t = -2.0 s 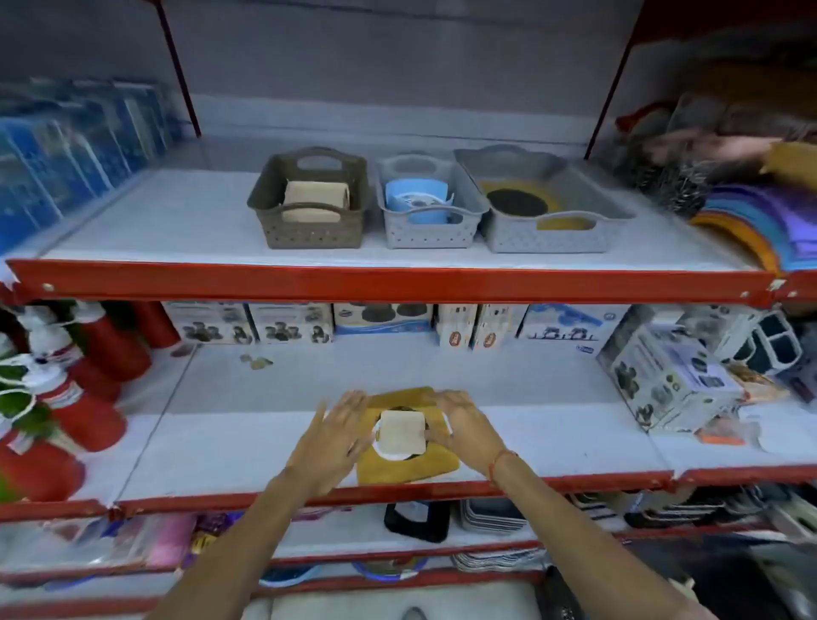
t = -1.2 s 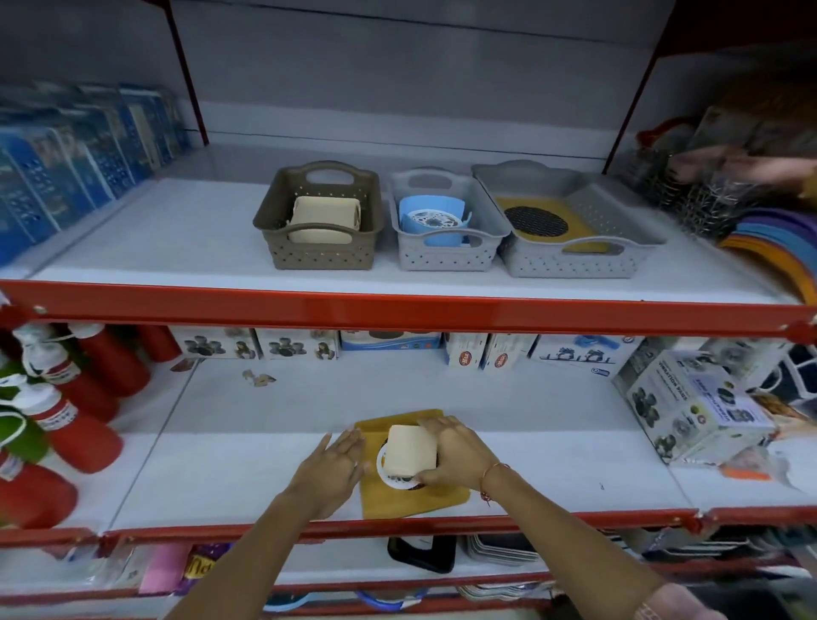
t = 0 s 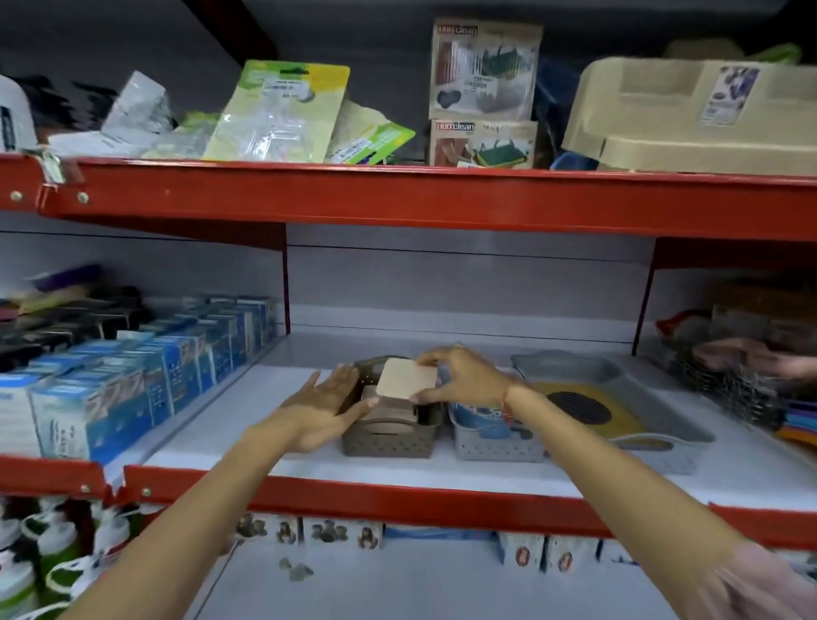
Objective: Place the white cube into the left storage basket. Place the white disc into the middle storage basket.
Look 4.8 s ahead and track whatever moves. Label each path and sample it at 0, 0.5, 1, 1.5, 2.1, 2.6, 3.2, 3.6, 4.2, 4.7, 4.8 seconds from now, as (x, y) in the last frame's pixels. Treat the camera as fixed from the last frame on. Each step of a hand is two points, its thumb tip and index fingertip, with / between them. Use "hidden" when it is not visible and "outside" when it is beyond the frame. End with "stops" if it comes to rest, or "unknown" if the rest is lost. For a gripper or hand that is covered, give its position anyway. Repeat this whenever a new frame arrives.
cream-white square block: (406, 380) (386, 402) stops
white perforated disc: outside outside outside outside outside outside (502, 570) (510, 397) (473, 403) (481, 405) (481, 405)
left hand: (377, 400)/(361, 366) (378, 409)/(362, 371) (401, 429)/(404, 399) outside outside outside (446, 598)/(441, 544) (467, 427)/(451, 401) (465, 387)/(449, 400) (464, 426)/(465, 423) (464, 469)/(473, 464)
right hand: (412, 400)/(416, 360) (391, 401)/(391, 406) (457, 402)/(442, 401) outside outside outside outside/(504, 523) (492, 423)/(522, 362) (475, 405)/(483, 412) (509, 402)/(500, 405) (529, 444)/(520, 449)

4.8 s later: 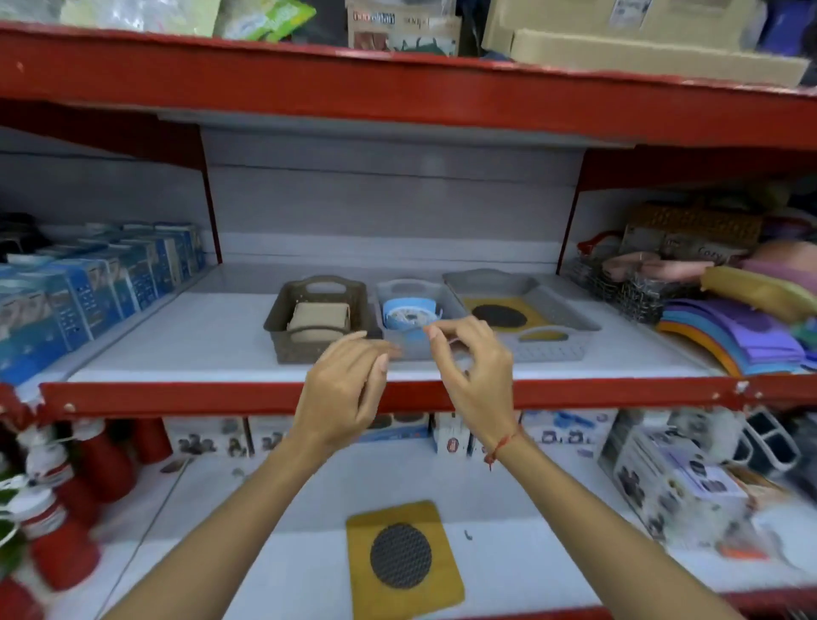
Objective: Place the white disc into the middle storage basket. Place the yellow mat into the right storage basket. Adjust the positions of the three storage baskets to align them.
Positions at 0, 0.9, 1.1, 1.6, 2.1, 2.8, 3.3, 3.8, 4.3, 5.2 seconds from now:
yellow mat with black mesh circle: (402, 557) (400, 551) (402, 546) (407, 506) (436, 496) (542, 278) (535, 292) (521, 302) (516, 296) (493, 297)
small light-gray storage basket: (416, 321) (416, 321) (416, 321) (416, 321) (416, 321) (416, 321) (416, 321) (416, 321) (416, 321) (426, 307)
left hand: (380, 354)/(392, 353) (376, 568)/(340, 546) (378, 531)/(351, 539) (397, 523)/(361, 491) (422, 588)/(369, 450) (518, 322)/(499, 291) (524, 317)/(500, 310) (466, 317)/(463, 319) (498, 318)/(481, 319) (418, 238)/(411, 280)
right hand: (439, 330)/(431, 335) (415, 546)/(439, 517) (417, 525)/(444, 509) (435, 523)/(464, 481) (469, 564)/(490, 448) (560, 325)/(560, 284) (552, 324)/(543, 313) (536, 324)/(527, 317) (525, 326)/(522, 320) (429, 272)/(422, 282)

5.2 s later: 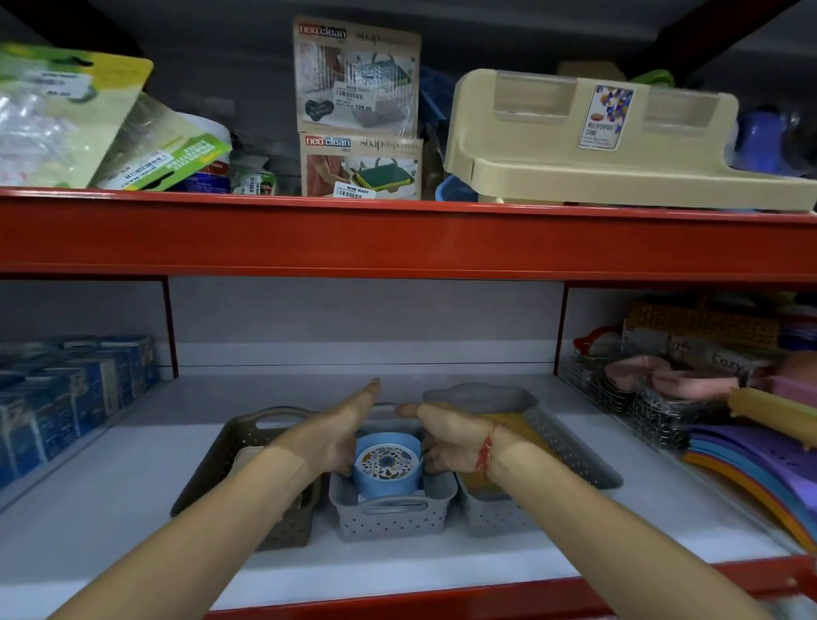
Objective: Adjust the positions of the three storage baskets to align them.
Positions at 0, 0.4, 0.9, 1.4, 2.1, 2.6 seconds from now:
brown storage basket: (243, 473) (243, 473) (258, 490) (237, 495) (257, 474) (253, 509)
small light-gray storage basket: (391, 481) (388, 481) (338, 488) (338, 488) (368, 476) (383, 517)
left hand: (384, 375)/(380, 419) (383, 373)/(380, 408) (262, 385)/(271, 433) (199, 384)/(224, 402) (299, 510)/(298, 524) (294, 560)/(317, 537)
right hand: (398, 418)/(389, 431) (398, 403)/(387, 413) (277, 414)/(265, 433) (264, 425)/(223, 460) (336, 499)/(333, 535) (327, 555)/(324, 545)

